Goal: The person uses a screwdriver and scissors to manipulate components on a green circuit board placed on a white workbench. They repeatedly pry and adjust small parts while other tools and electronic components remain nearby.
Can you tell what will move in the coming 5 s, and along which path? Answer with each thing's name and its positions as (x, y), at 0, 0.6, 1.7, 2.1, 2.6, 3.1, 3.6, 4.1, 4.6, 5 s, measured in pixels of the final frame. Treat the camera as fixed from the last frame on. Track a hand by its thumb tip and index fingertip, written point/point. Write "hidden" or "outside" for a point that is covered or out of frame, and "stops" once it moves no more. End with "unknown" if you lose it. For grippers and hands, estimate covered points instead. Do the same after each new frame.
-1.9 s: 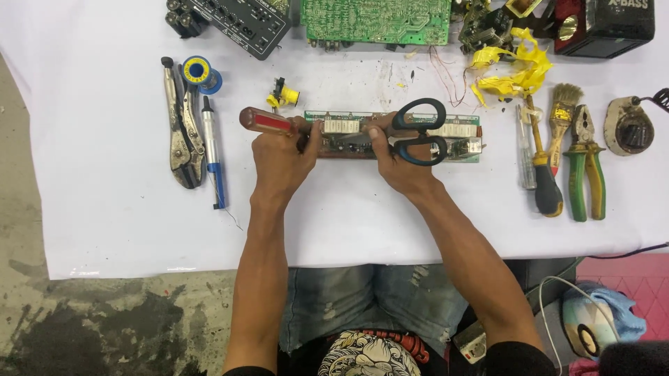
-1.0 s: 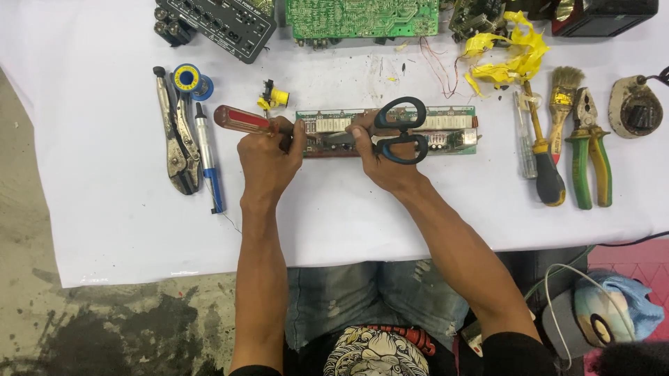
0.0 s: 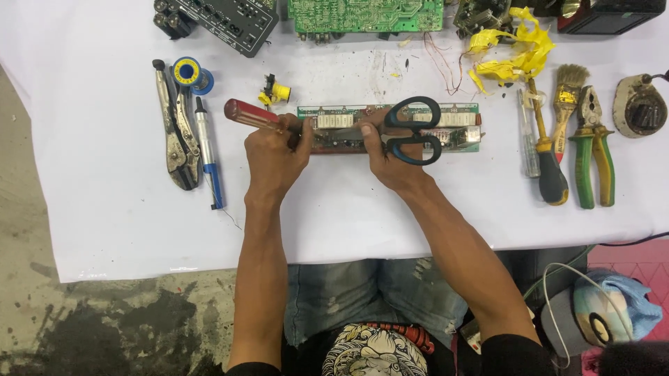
red-handled screwdriver: (263, 119) (267, 122) (292, 134) (293, 132) (306, 134) (298, 131) (293, 124) (283, 119) stops
black and blue scissors: (380, 132) (379, 134) (377, 148) (378, 146) (377, 150) (381, 148) (373, 145) (367, 146) (368, 147) (362, 146)
left hand: (307, 121)/(301, 131) (306, 122)/(302, 131) (324, 124)/(316, 133) (326, 126)/(316, 135) (328, 128)/(319, 138) (321, 125)/(313, 134) (319, 128)/(311, 137) (308, 125)/(301, 138) (304, 122)/(296, 141) (299, 121)/(294, 140)
right hand: (362, 123)/(357, 126) (360, 125)/(353, 129) (356, 136)/(349, 141) (359, 135)/(353, 141) (355, 138)/(356, 146) (364, 137)/(359, 143) (354, 136)/(349, 140) (348, 136)/(344, 138) (347, 138)/(344, 138) (343, 139)/(338, 137)

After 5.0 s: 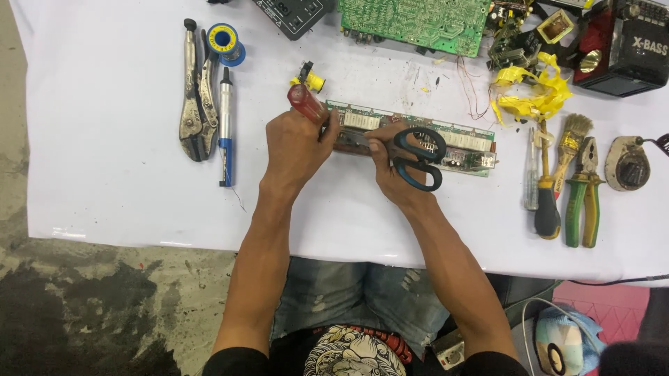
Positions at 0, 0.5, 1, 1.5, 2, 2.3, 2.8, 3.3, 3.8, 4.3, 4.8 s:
red-handled screwdriver: (311, 109) (311, 107) (309, 106) (306, 111) (325, 124) (328, 132) (352, 149) (354, 142) (357, 150) stops
black and blue scissors: (390, 149) (391, 152) (388, 155) (408, 149) (425, 146) (442, 146) (449, 151) (451, 149) (447, 150) (488, 146) (490, 147)
left hand: (331, 112)/(322, 131) (330, 111)/(321, 130) (329, 111)/(322, 130) (337, 115)/(330, 125) (355, 123)/(345, 129) (363, 123)/(352, 134) (387, 138)/(376, 144) (387, 137)/(376, 143) (392, 136)/(379, 146) stops
right hand: (373, 139)/(367, 136) (373, 140)/(367, 138) (369, 142)/(365, 144) (395, 136)/(386, 138) (411, 131)/(402, 133) (429, 133)/(419, 136) (438, 135)/(425, 139) (439, 137)/(430, 140) (434, 134)/(428, 136) (480, 133)/(463, 139) (486, 131)/(467, 135)

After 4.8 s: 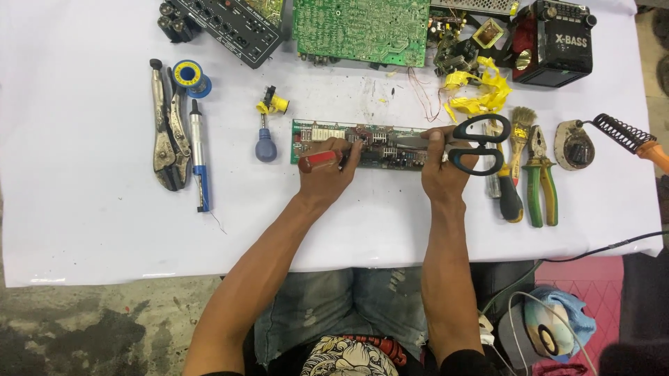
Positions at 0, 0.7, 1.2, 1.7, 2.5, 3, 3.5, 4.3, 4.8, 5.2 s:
red-handled screwdriver: (325, 159) (325, 162) (323, 158) (326, 158) (323, 153) (332, 158) (337, 162) (315, 144) (310, 137) (307, 134)
black and blue scissors: (445, 144) (481, 164) (470, 165) (466, 165) (485, 168) (456, 176) (460, 180) (403, 149) (404, 142) (405, 139)
left hand: (359, 144)/(349, 154) (359, 145)/(347, 154) (358, 144)/(347, 154) (360, 146)/(350, 155) (358, 144)/(348, 152) (360, 147)/(351, 155) (361, 148)/(353, 157) (348, 136)/(336, 148) (339, 134)/(330, 138) (338, 138)/(330, 139)
right hand: (439, 130)/(424, 136) (478, 150)/(462, 155) (466, 152)/(450, 159) (459, 150)/(440, 155) (480, 155)/(464, 158) (456, 164)/(443, 166) (452, 165)/(437, 165) (391, 138)/(384, 141) (390, 133)/(378, 140) (391, 131)/(380, 138)

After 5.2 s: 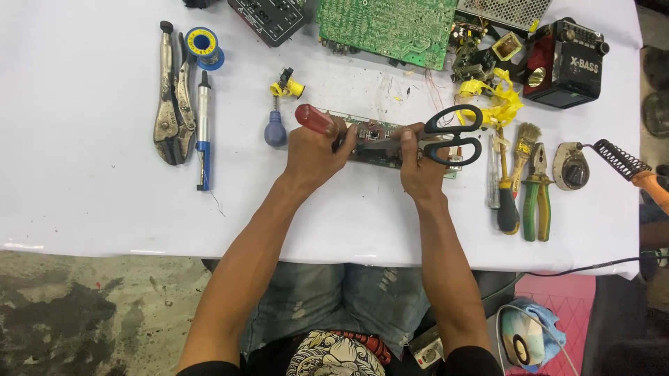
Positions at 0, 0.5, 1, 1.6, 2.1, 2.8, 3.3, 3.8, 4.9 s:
red-handled screwdriver: (321, 123) (321, 125) (327, 126) (334, 143) (329, 147) (329, 149) (325, 149) (327, 149) (341, 154)
black and blue scissors: (420, 140) (424, 142) (429, 144) (425, 160) (419, 158) (423, 158) (421, 157) (458, 158) (470, 193)
left hand: (352, 131)/(344, 131) (355, 131)/(347, 135) (357, 134)/(347, 137) (366, 135)/(354, 143) (370, 134)/(357, 143) (368, 136)/(354, 145) (368, 135)/(355, 141) (366, 139)/(351, 146) (375, 143)/(365, 149)
right hand: (408, 130)/(394, 137) (410, 129)/(395, 137) (416, 133)/(402, 137) (413, 144)/(405, 145) (409, 143)/(400, 143) (414, 142)/(407, 145) (412, 140)/(404, 142) (450, 142)/(430, 144) (462, 178)/(448, 180)

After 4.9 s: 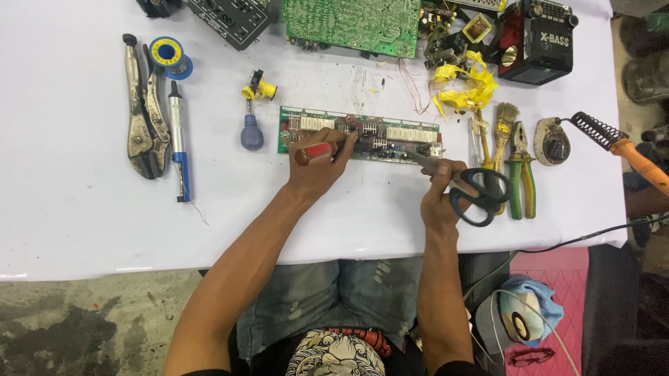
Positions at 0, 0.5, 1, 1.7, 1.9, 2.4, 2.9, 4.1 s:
red-handled screwdriver: (320, 151) (318, 153) (314, 152) (307, 155) (303, 151) (305, 148) (310, 149) (312, 147)
black and blue scissors: (453, 179) (469, 181) (468, 179) (426, 187) (419, 194) (433, 199) (407, 203) (414, 198)
right hand: (443, 165)/(430, 168) (464, 168)/(450, 163) (462, 167)/(451, 164) (417, 171)/(413, 168) (408, 178)/(405, 176) (425, 184)/(419, 179) (398, 188)/(396, 185) (405, 182)/(402, 176)

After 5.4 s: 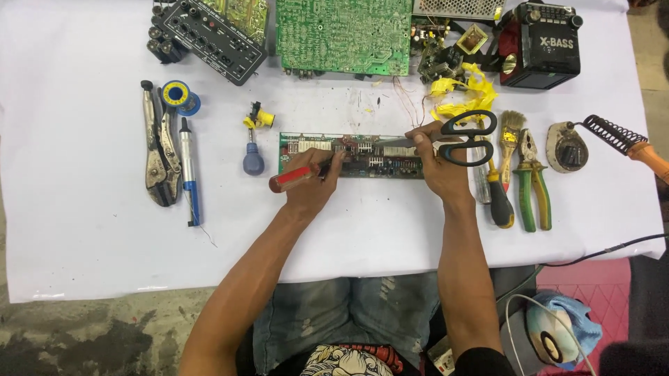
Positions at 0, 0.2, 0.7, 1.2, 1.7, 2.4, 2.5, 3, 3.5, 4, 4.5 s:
red-handled screwdriver: (300, 174) (300, 174) (302, 176) (303, 174) (308, 169) (306, 169) (307, 165) (313, 166) (312, 164) (318, 166) (317, 182)
black and blue scissors: (432, 141) (441, 143) (463, 140) (481, 140) (455, 148) (385, 175) (389, 177) (383, 173) (384, 174) (385, 174) (444, 162)
left hand: (341, 155)/(333, 163) (344, 154)/(334, 162) (343, 156)/(333, 161) (342, 155)/(332, 159) (342, 153)/(334, 158) (332, 147)/(324, 162) (332, 147)/(323, 160) (332, 149)/(324, 162) (330, 146)/(323, 159) (337, 151)/(329, 159) (341, 154)/(332, 165)
right hand: (419, 131)/(411, 136) (427, 129)/(417, 131) (453, 129)/(441, 131) (470, 127)/(461, 132) (444, 136)/(435, 139) (369, 163)/(366, 164) (373, 162)/(370, 163) (370, 160)/(366, 161) (368, 163)/(366, 165) (371, 160)/(367, 162) (435, 150)/(425, 153)

